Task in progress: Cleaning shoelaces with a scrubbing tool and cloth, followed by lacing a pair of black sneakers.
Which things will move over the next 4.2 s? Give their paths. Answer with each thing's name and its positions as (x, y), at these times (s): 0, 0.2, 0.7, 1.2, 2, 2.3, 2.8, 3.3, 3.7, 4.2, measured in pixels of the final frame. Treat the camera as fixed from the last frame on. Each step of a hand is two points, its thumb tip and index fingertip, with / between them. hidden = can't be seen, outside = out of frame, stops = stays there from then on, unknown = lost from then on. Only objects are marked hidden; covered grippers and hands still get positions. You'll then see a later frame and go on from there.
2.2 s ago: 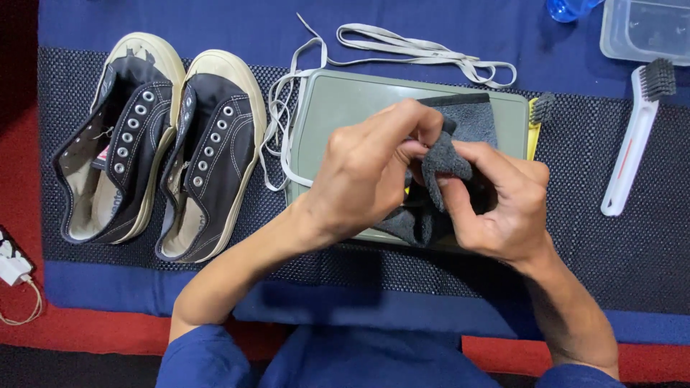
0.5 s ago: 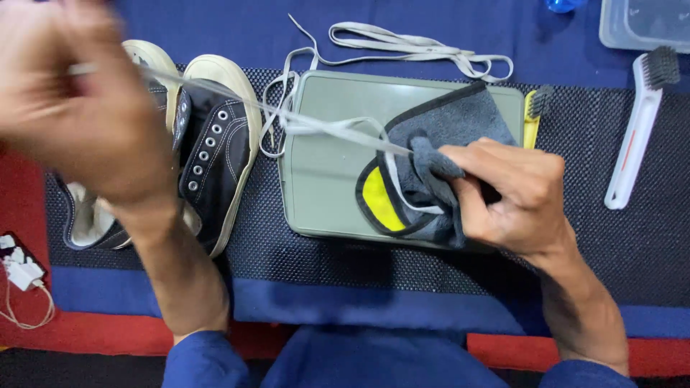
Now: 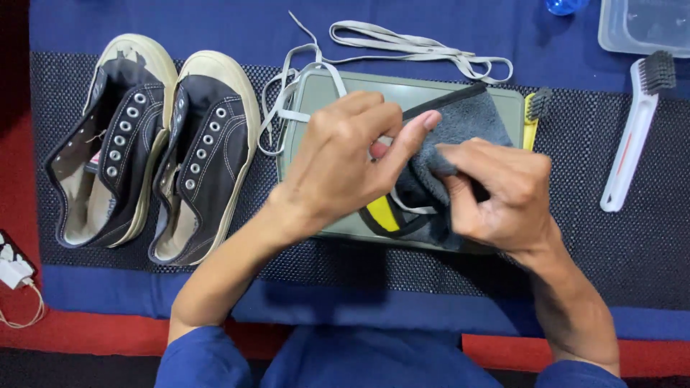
grey and yellow cloth: (447, 156) (435, 163) (448, 161) (441, 162) (442, 162) (448, 162) (444, 161) (450, 162) (445, 162) (457, 163)
white shoelace: (291, 108) (357, 150) (278, 107) (347, 136) (372, 123) (276, 121) (406, 98) (281, 113) (370, 153) (278, 139)
left hand: (430, 123)/(385, 148) (349, 54)/(319, 84) (432, 139)/(398, 146) (318, 31)/(277, 30) (327, 28)/(300, 34) (436, 131)/(399, 142) (393, 77)/(362, 40) (409, 158)/(389, 151) (337, 102)/(322, 108) (407, 152)/(438, 115)
right hand: (446, 157)/(434, 166) (452, 162)/(434, 164) (453, 161)/(444, 163) (456, 161)/(437, 157) (458, 161)/(440, 159) (453, 158)/(439, 155) (459, 160)/(442, 158) (458, 158)/(441, 153) (470, 165)/(445, 154) (468, 160)/(454, 157)

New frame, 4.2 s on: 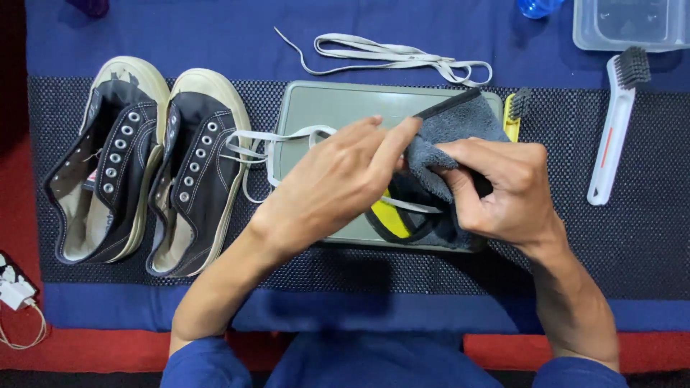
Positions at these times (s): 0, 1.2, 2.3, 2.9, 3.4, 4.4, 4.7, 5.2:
grey and yellow cloth: (437, 164) (442, 164) (449, 165) (442, 173) (438, 170) (424, 167) (400, 176) (581, 233)
white shoelace: (264, 149) (321, 130) (268, 143) (249, 147) (370, 126) (267, 137) (250, 129) (341, 128)
left hand: (388, 156)/(413, 119) (284, 51)/(279, 88) (407, 138)/(401, 124) (387, 122)/(395, 70) (337, 96)/(348, 120) (244, 75)/(243, 105) (372, 148)/(353, 147) (317, 125)/(306, 123)
right hand: (447, 160)/(433, 158) (443, 160)/(428, 158) (447, 158)/(433, 158) (446, 160)/(433, 161) (439, 160)/(426, 161) (446, 152)/(444, 157) (452, 150)/(444, 140) (616, 157)/(622, 110)

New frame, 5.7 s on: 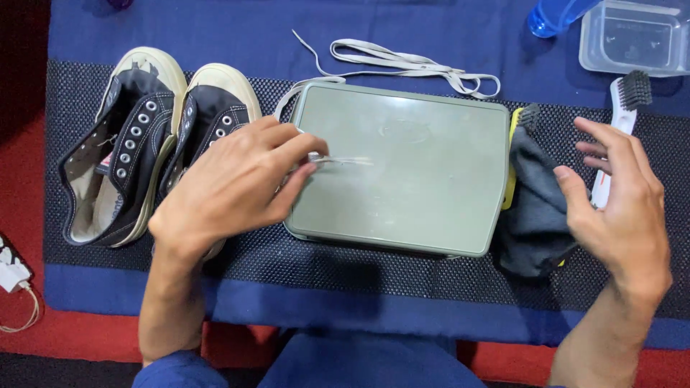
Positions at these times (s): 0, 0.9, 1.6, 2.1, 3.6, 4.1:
green plastic tub: (398, 169) (398, 169) (431, 155) (399, 174) (411, 58) (411, 58)
white shoelace: (318, 158) (275, 156) stops
left hand: (312, 167)/(318, 153) (293, 171)/(285, 131) (280, 239)/(259, 177) (285, 224)/(266, 196) (368, 215)/(369, 203) (367, 238)/(371, 229)
right hand: (566, 170)/(579, 121) (485, 205)/(517, 146) (511, 239)/(603, 187) (534, 232)/(553, 201) (441, 195)/(440, 194) (437, 194)/(438, 204)

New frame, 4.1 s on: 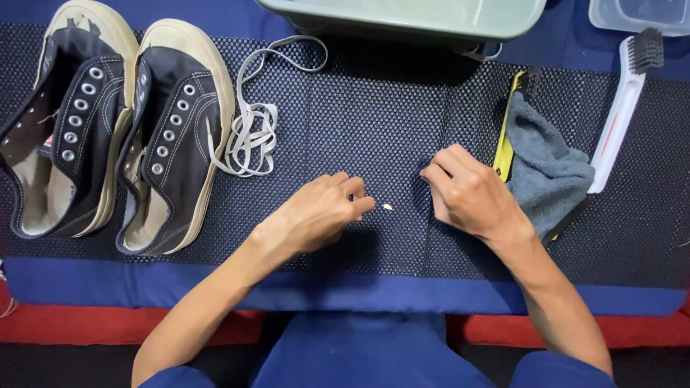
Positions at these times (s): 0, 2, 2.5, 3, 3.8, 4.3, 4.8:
green plastic tub: (401, 15) (401, 15) (393, 3) outside outside stops
white shoelace: (250, 129) (250, 129) (250, 129) (250, 129) (256, 126) (334, 153) (410, 170)
white shoelace: (482, 53) hidden (309, 25) (400, 95) (362, 195) (430, 120) (448, 126)
left hand: (354, 219)/(359, 209) (368, 174)/(369, 156) (383, 54)/(400, 26) (385, 110)/(400, 105) (293, 166)/(283, 127) (328, 184)/(364, 171) (72, 213)/(13, 181)
right hand: (430, 171)/(430, 182) outside unknown

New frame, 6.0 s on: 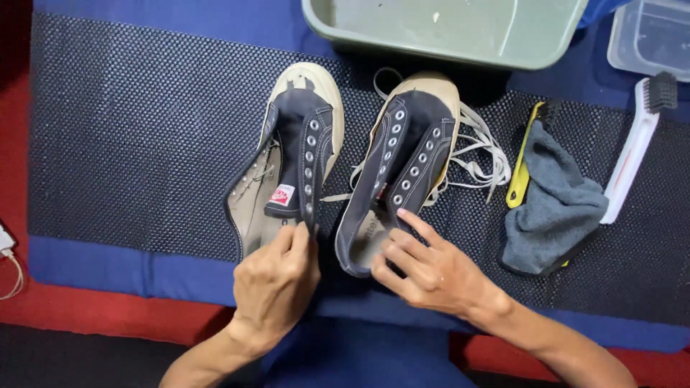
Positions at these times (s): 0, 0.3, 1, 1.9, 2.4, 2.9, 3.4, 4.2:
white shoelace: (440, 185) (440, 185) (440, 185) (433, 161) (542, 169) (491, 203) (475, 211) (498, 195)
white shoelace: (482, 151) (482, 151) (482, 151) (474, 118) (482, 126) (482, 114) stops
black sneaker with chipped toe cap: (287, 167) (311, 166) (313, 162) (267, 191) (269, 178) (276, 175) (286, 189) (281, 189)
black sneaker with cream toe cap: (399, 170) (394, 164) (390, 173) (346, 193) (351, 178) (355, 176) (366, 178) (360, 176)
left hand: (306, 226)/(300, 251) (358, 240)/(336, 233) (349, 216)/(327, 217) (302, 233)/(282, 238) (304, 217)/(282, 230) (319, 229)/(300, 224) (351, 167)/(356, 151) (266, 173)/(242, 160)
right hand: (388, 255)/(380, 263) (384, 259)/(379, 264) (419, 195)/(433, 155) (434, 192)/(434, 150) (633, 176)/(610, 165) (536, 201)/(501, 164) (482, 169)/(483, 168) (366, 225)/(389, 223)

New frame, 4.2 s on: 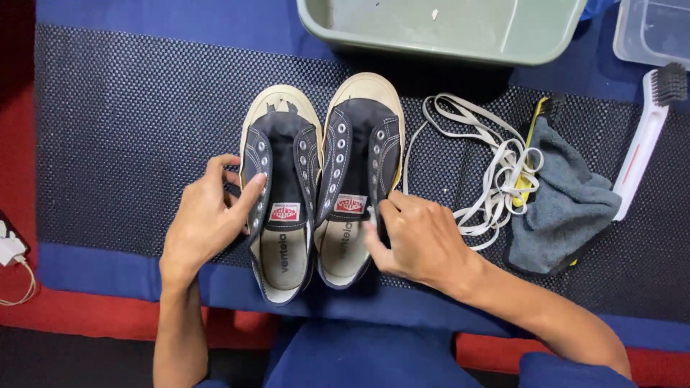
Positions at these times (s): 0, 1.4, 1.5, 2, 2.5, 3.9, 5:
white shoelace: (501, 194) (506, 197) (499, 193) (473, 208) (468, 216) (478, 200) (471, 212)
black sneaker with chipped toe cap: (280, 192) (314, 202) stops
black sneaker with cream toe cap: (359, 178) (409, 191) (411, 190) (410, 193) (410, 193) (409, 193) (397, 200)
left hand: (264, 177)/(241, 164) (390, 157)/(383, 144) (416, 150)/(404, 141) (422, 151)/(414, 143) (422, 151)/(417, 143) (371, 130)/(370, 127) (381, 154)/(388, 133)
right hand: (366, 227)/(389, 224) (677, 152)/(672, 129) (536, 125)/(543, 123) (460, 144)/(448, 143) (448, 143)/(441, 141) (445, 162)/(437, 131) (409, 134)/(408, 142)

